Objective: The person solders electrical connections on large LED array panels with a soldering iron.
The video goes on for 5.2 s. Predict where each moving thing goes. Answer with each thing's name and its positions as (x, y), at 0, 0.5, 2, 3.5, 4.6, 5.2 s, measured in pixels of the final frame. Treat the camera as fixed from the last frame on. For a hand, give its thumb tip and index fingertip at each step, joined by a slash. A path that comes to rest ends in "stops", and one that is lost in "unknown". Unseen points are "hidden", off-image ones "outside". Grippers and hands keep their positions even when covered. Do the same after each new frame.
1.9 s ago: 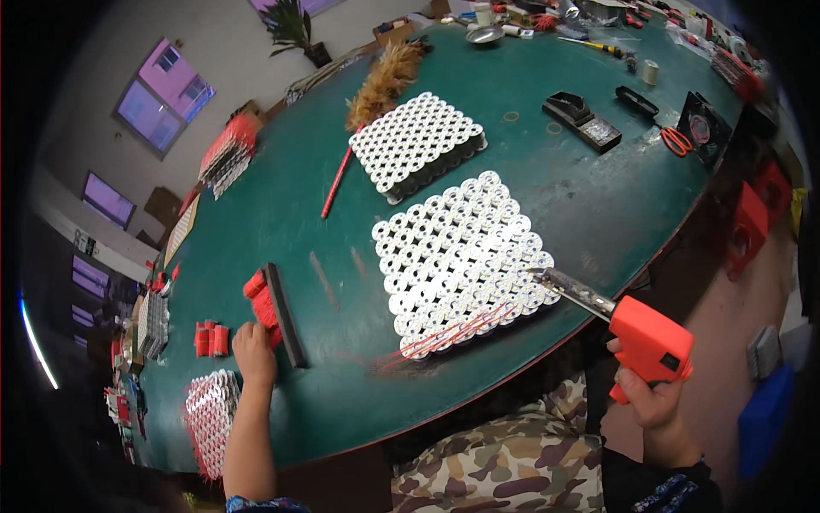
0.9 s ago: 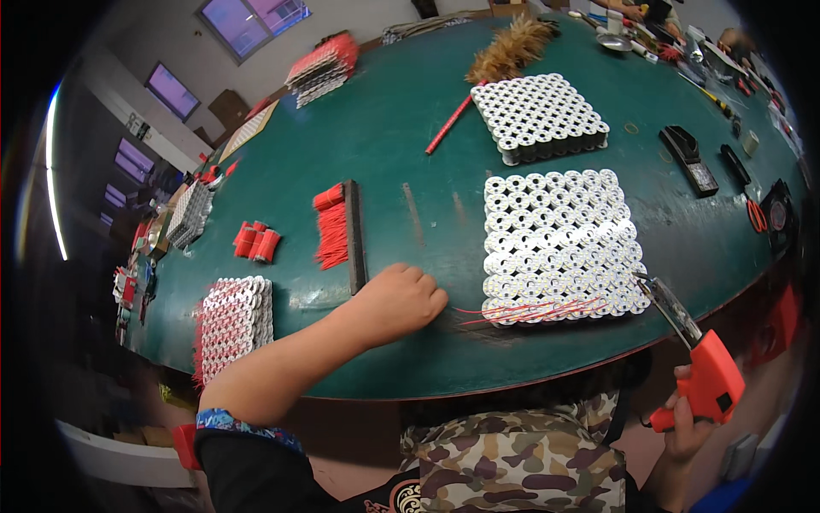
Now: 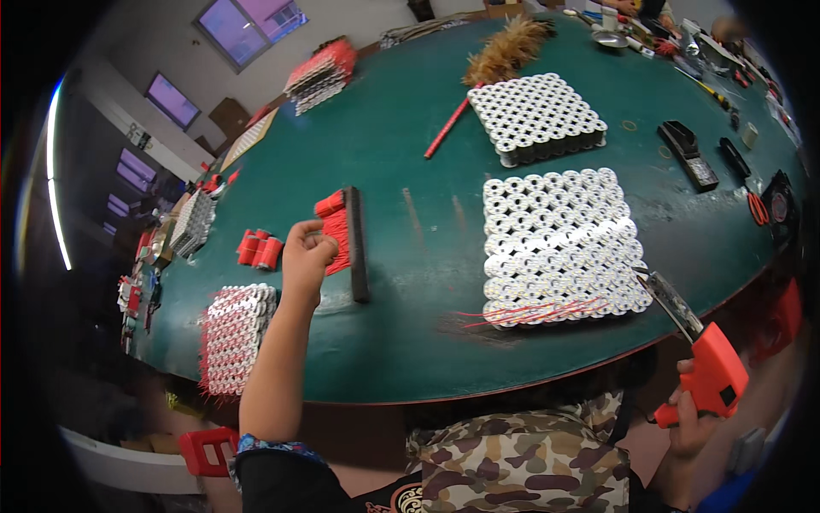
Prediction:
left hand: (337, 245)/(329, 227) (325, 263)/(319, 243) (324, 259)/(329, 254) (327, 258)/(334, 253) (329, 265)/(333, 262) (322, 267)/(332, 258)
right hand: (684, 399)/(704, 358) (684, 390)/(702, 351) (676, 394)/(687, 358) (681, 395)/(693, 359) (678, 396)/(689, 361) (674, 397)/(684, 364)

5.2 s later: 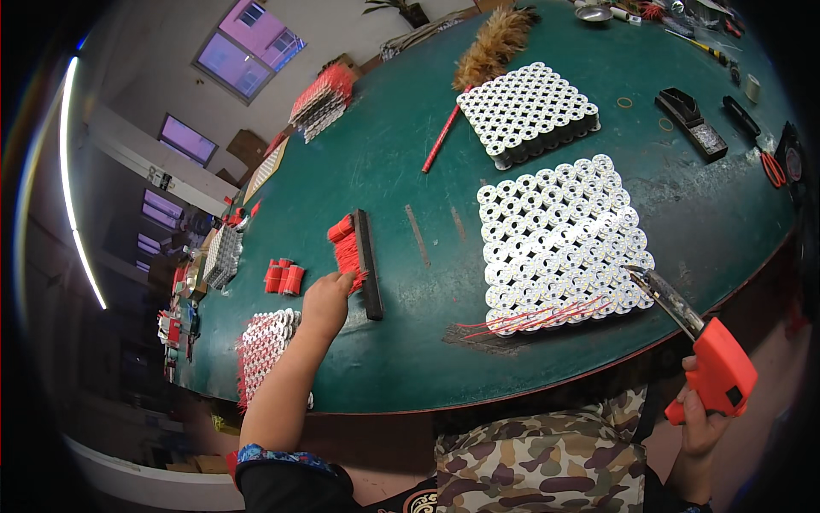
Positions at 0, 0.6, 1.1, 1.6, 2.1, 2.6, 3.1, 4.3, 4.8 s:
red soldering gun: (720, 362) (721, 362) (725, 361) (730, 363) (726, 365) (738, 369) (637, 289) (628, 302) (650, 305)
small bunch of red wires: (357, 274) (357, 275) (367, 262) (394, 262) (339, 271) (356, 250) (589, 344) (598, 345) (600, 361)
left hand: (341, 288)/(350, 279) (344, 285)/(347, 284) (350, 267)/(351, 267) (374, 268)/(377, 264) (338, 267)/(338, 269) (353, 260)/(357, 257) (580, 349)/(593, 357) (590, 353)/(599, 365) (595, 366)/(591, 369)
right hand: (692, 397)/(703, 359) (693, 397)/(704, 359) (696, 398)/(706, 358) (702, 398)/(713, 361) (698, 399)/(710, 362) (701, 396)/(711, 358) (601, 349)/(613, 298) (601, 350)/(618, 290) (609, 364)/(616, 327)

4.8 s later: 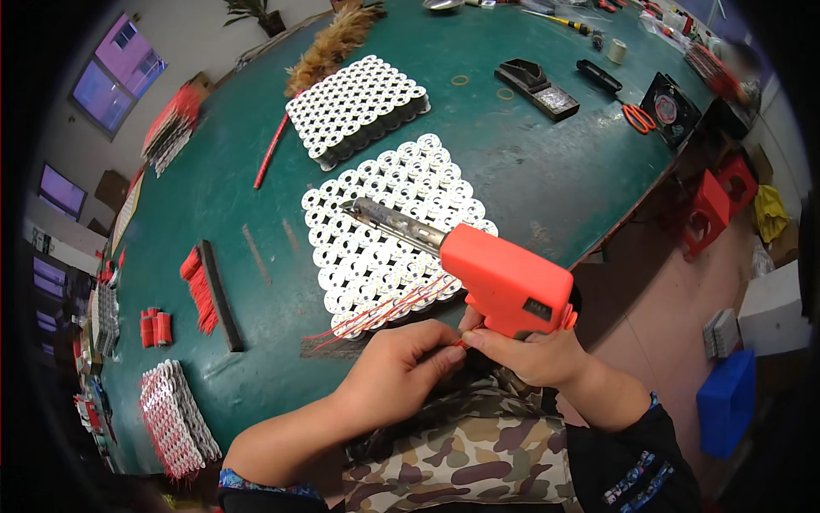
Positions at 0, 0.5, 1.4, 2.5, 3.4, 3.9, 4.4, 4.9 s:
red soldering gun: (500, 274) (528, 317) (623, 287) (594, 333) (580, 339) (602, 333) (598, 341) (592, 342)
small bunch of red wires: (461, 342) (473, 331) (437, 276) (460, 280) (459, 278) (459, 279) (469, 287) (472, 281)
left hand: (459, 349)/(458, 352) (467, 335)/(477, 346) (410, 290)/(425, 273) (442, 300)/(450, 280) (436, 299)/(452, 278) (435, 300)/(450, 280) (453, 305)/(459, 288) (445, 304)/(464, 284)
right hand: (471, 344)/(465, 305) (491, 364)/(493, 294) (599, 335)/(592, 286) (575, 373)/(580, 326) (567, 365)/(575, 314) (581, 372)/(582, 334) (578, 376)/(585, 328) (574, 375)/(582, 325)

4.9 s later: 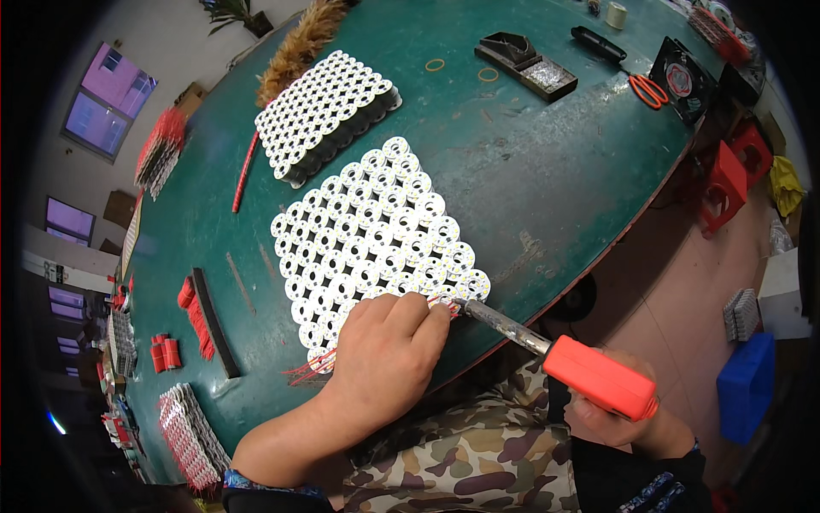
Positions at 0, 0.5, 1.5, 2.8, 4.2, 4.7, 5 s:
red soldering gun: (592, 373) (614, 367) (601, 360) (601, 357) (618, 362) (604, 367) (601, 371)
small bunch of red wires: (452, 308) (454, 310) (464, 286) (465, 286) (463, 296) (476, 295) (475, 294)
left hand: (423, 335)/(443, 312) (422, 334)/(444, 310) (440, 312)/(453, 294) (436, 313)/(457, 293) (438, 313)/(456, 298) (447, 317)/(470, 298) (449, 315)/(469, 297)
right hand: (571, 406)/(581, 357) (576, 417)/(577, 370) (578, 394)/(590, 347) (578, 393)/(589, 346) (592, 397)/(610, 350) (582, 402)/(596, 354) (582, 399)/(595, 354)

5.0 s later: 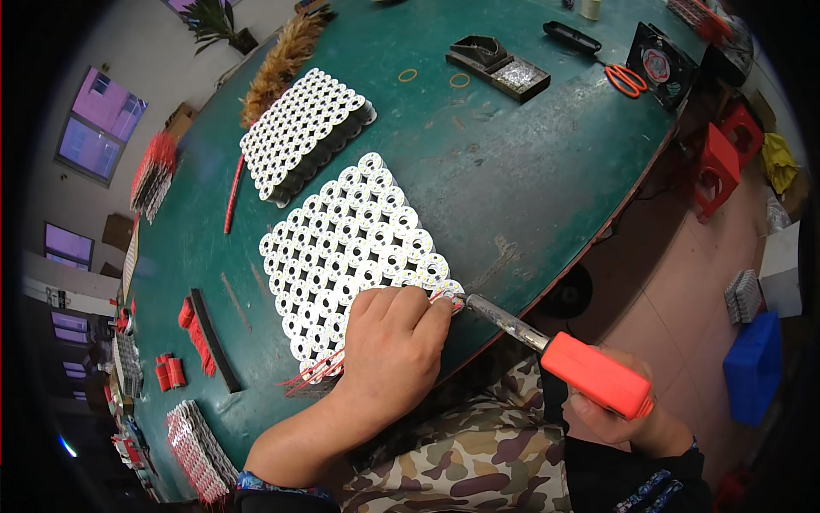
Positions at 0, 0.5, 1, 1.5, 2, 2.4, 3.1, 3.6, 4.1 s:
red soldering gun: (588, 372) (606, 365) (593, 362) (463, 384) (438, 395) (434, 400) (458, 392) (463, 396) (453, 400)
small bunch of red wires: (455, 301) (458, 305) (354, 329) (302, 347) (312, 347) (312, 347) (310, 347) (318, 353) (316, 352)
left hand: (430, 323)/(449, 305) (431, 324)/(451, 303) (336, 342)/(343, 325) (290, 358)/(289, 347) (302, 369)/(304, 352) (303, 368)/(305, 351) (302, 366)/(301, 352) (307, 371)/(310, 360) (309, 372)/(309, 358)
right hand: (570, 400)/(579, 355) (581, 401)/(588, 360) (563, 401)/(562, 381) (451, 423)/(441, 399) (435, 422)/(409, 380) (436, 423)/(406, 379) (451, 420)/(426, 390) (455, 424)/(433, 386) (447, 425)/(423, 384)

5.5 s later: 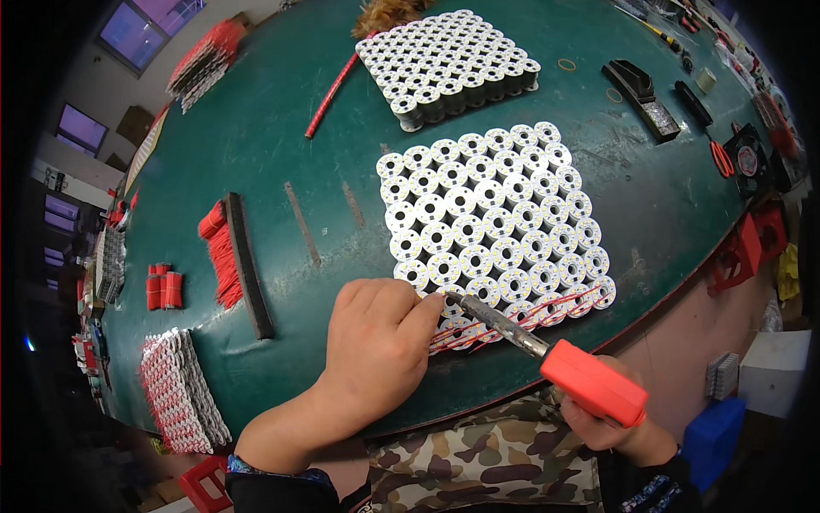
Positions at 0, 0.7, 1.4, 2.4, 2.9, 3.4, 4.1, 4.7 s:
red soldering gun: (587, 378) (599, 380) (580, 380) (662, 369) (643, 351) stops
left hand: (420, 318)/(439, 301) (420, 320)/(439, 304) (421, 320)/(438, 303) (419, 339)/(435, 321) (228, 284)/(217, 266) (216, 266)/(215, 249) (227, 266)/(229, 264) (220, 268)/(222, 257)
right hand: (555, 409)/(569, 368) (559, 407)/(563, 376) (552, 411)/(569, 365) (616, 414)/(608, 369) (630, 389)/(605, 356) (634, 386)/(611, 353) (632, 393)/(606, 357) (632, 396)/(606, 358)

